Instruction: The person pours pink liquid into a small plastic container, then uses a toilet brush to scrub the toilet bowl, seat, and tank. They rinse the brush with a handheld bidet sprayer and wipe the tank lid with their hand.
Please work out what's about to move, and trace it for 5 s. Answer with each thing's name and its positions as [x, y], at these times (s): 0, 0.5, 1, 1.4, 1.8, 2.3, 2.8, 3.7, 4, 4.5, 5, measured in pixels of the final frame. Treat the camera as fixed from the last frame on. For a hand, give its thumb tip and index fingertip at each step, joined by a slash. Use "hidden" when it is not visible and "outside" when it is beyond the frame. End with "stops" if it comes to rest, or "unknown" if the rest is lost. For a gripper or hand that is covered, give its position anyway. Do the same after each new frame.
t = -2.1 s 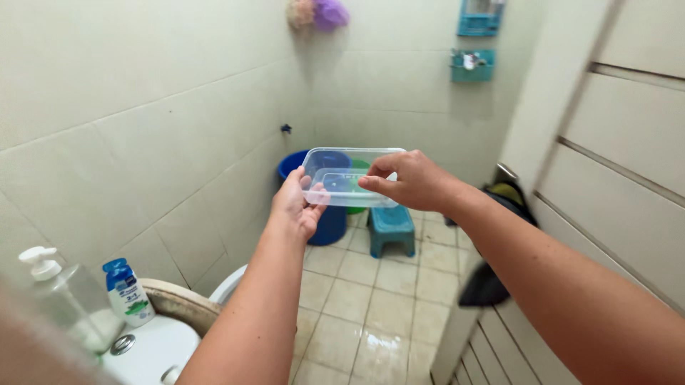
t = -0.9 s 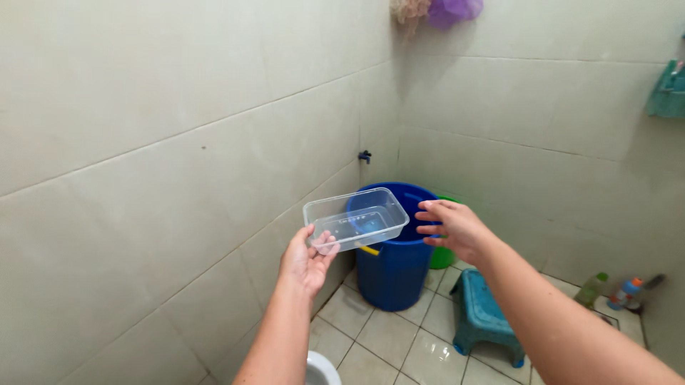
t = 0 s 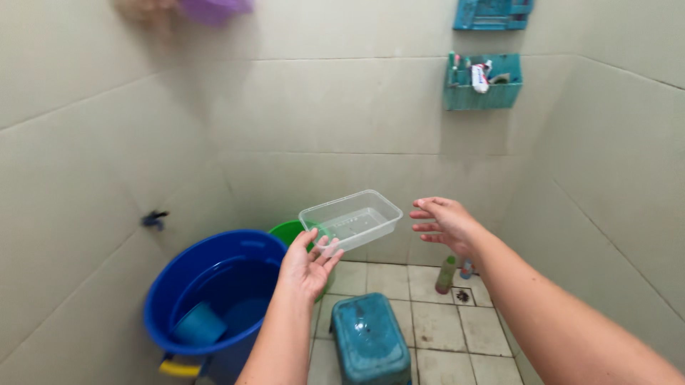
clear plastic container: [350, 220] [411, 187] [414, 177] [429, 191] [435, 224] [435, 244] [452, 249] [463, 246] [475, 249] [459, 255] [455, 252]
green-capped bottle of pink cleaner: [445, 275] [445, 275] [445, 275] [445, 275] [445, 275] [478, 274] [513, 242] [518, 232] [520, 231] [509, 232] [505, 226]
left hand: [314, 232]/[311, 231] [391, 194]/[386, 197] [404, 188]/[403, 190] [422, 200]/[419, 202] [430, 231]/[427, 233] [430, 251]/[426, 251] [448, 258]/[443, 256] [461, 255]/[448, 252] [469, 258]/[458, 255] [455, 264]/[449, 262] [449, 261]/[445, 259]
right hand: [421, 202]/[415, 206] [487, 181]/[481, 183] [476, 177]/[471, 177] [475, 211]/[478, 207] [480, 268]/[492, 250] [470, 277]/[484, 266] [504, 250]/[505, 229] [511, 239]/[497, 225] [511, 238]/[496, 227] [496, 238]/[482, 232] [492, 235]/[478, 231]

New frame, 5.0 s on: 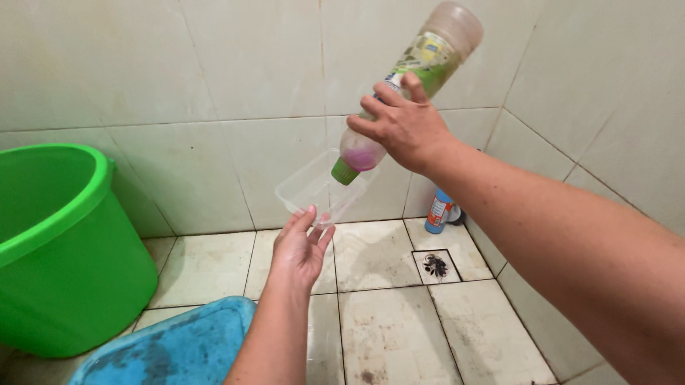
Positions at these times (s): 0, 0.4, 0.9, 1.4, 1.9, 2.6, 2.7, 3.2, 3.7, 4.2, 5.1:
clear plastic container: [323, 187] [294, 186] [291, 199] [300, 214] [291, 212] [338, 211] [341, 209] [319, 200] [320, 187] [308, 164] [301, 158]
green-capped bottle of pink cleaner: [409, 91] [382, 88] [379, 97] [372, 104] [358, 79] [450, 139] [446, 156] [391, 177] [387, 202] [369, 195] [369, 195]
grey and white scrub brush: [461, 207] [461, 207] [461, 207] [461, 207] [461, 207] [461, 207] [461, 207] [461, 207] [461, 207] [461, 207] [408, 159]
left hand: [312, 208]/[308, 207] [285, 208]/[283, 206] [281, 223]/[279, 221] [285, 236]/[282, 233] [277, 233]/[278, 228] [320, 236]/[319, 232] [323, 233]/[322, 229] [307, 223]/[306, 221] [300, 200]/[302, 202] [286, 177]/[290, 181] [279, 171]/[282, 175]
right hand: [385, 128]/[356, 124] [358, 125]/[331, 124] [353, 136]/[332, 134] [342, 144]/[326, 142] [324, 124]/[309, 120] [418, 159]/[397, 148] [418, 169]/[401, 144] [377, 188]/[400, 159] [379, 214]/[401, 193] [420, 180]/[415, 169] [447, 173]/[439, 156]

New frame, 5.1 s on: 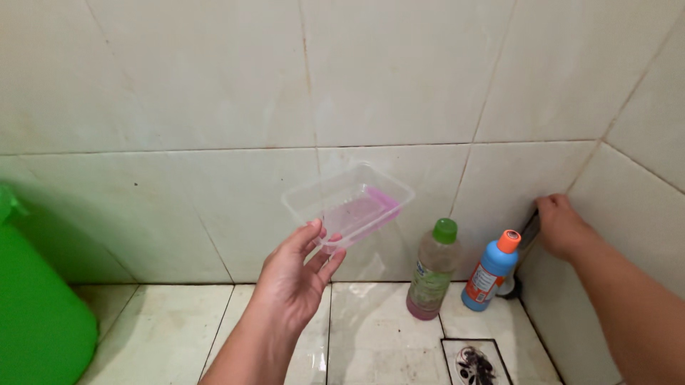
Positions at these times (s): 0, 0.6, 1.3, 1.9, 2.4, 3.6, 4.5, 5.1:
clear plastic container: [348, 205] [351, 220] [217, 247] [142, 307] [195, 294] [267, 266] outside hidden
grey and white scrub brush: [526, 246] [554, 271] [402, 156] [90, 313] [180, 286] [381, 262] outside hidden
left hand: [315, 224]/[319, 227] [319, 241]/[322, 246] [200, 286]/[199, 281] [128, 362]/[119, 345] [172, 333]/[167, 317] [247, 308]/[240, 294] outside unknown
right hand: [552, 228]/[542, 202] [566, 262]/[574, 248] [465, 144]/[485, 164] [155, 307]/[179, 278] [240, 267]/[247, 255] [392, 270]/[397, 261] outside unknown

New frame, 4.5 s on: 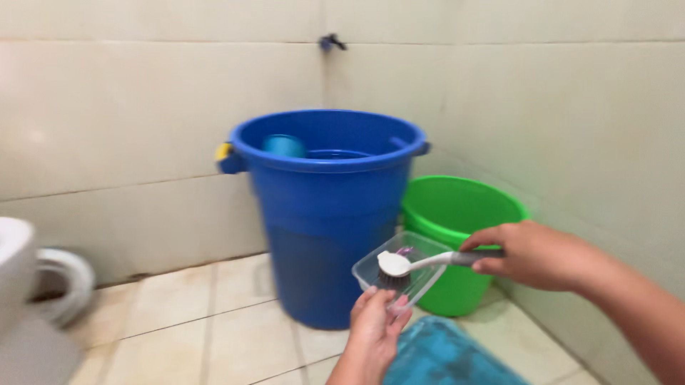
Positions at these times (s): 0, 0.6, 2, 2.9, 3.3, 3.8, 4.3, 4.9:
clear plastic container: [401, 272] [132, 224] outside outside outside outside outside outside
grey and white scrub brush: [441, 261] [160, 214] outside outside outside outside outside outside
left hand: [390, 295]/[376, 287] [130, 242]/[123, 243] outside outside outside outside outside outside
right hand: [470, 267]/[461, 247] [182, 236]/[188, 212] outside outside outside outside outside outside

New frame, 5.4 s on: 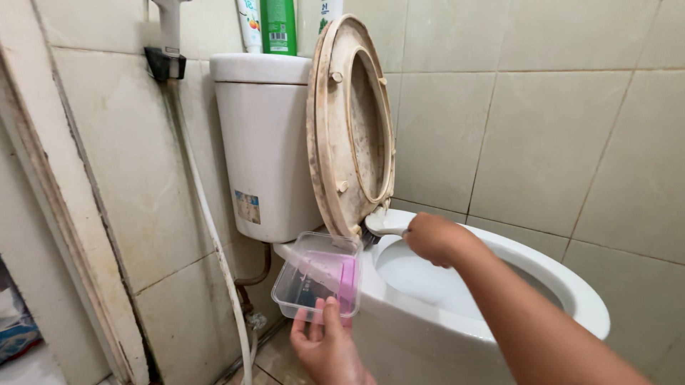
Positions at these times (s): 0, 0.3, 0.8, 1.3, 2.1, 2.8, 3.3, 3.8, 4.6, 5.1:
clear plastic container: [318, 275] [323, 275] [288, 279] [256, 284] [425, 267] [427, 268] [394, 270] [388, 271] [390, 272] [390, 276]
grey and white scrub brush: [396, 229] [400, 227] [365, 263] [345, 252] [485, 237] [587, 261] [512, 234] [457, 239] [510, 283] [456, 260]
left hand: [332, 301]/[306, 309] [336, 302]/[310, 311] [300, 302]/[277, 313] [269, 306]/[245, 317] [424, 285]/[402, 283] [439, 289]/[407, 291] [404, 298]/[375, 299] [401, 301]/[371, 302] [401, 298]/[377, 301] [396, 300]/[371, 301]
right hand: [412, 233]/[423, 248] [410, 233]/[416, 244] [384, 278]/[383, 271] [364, 258]/[364, 249] [528, 233]/[512, 224] [606, 266]/[603, 265] [529, 245]/[526, 245] [488, 249]/[467, 245] [531, 284]/[523, 273] [477, 275]/[465, 265]

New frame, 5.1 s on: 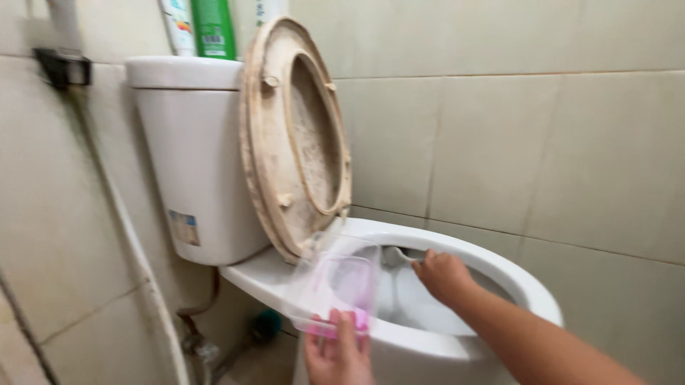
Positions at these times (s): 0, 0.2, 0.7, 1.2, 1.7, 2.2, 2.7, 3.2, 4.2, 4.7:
clear plastic container: [334, 287] [330, 277] [338, 286] [315, 284] [308, 276] [315, 276] [309, 275] [321, 273] [327, 284] [314, 269]
grey and white scrub brush: [409, 259] [393, 253] [389, 260] [516, 304] [362, 290] [366, 274] [367, 303] [480, 294] [412, 257] [467, 310]
left hand: [340, 314]/[316, 316] [340, 313]/[316, 314] [344, 315]/[321, 316] [323, 313]/[305, 312] [318, 311]/[299, 313] [321, 311]/[300, 310] [318, 311]/[297, 310] [332, 307]/[313, 306] [333, 311]/[311, 313] [324, 298]/[301, 300]
right hand: [429, 273]/[418, 264] [413, 264]/[408, 258] [411, 275]/[392, 261] [528, 290]/[544, 290] [367, 289]/[378, 296] [383, 263]/[388, 270] [377, 300]/[377, 300] [507, 292]/[500, 284] [431, 263]/[423, 256] [471, 298]/[498, 300]

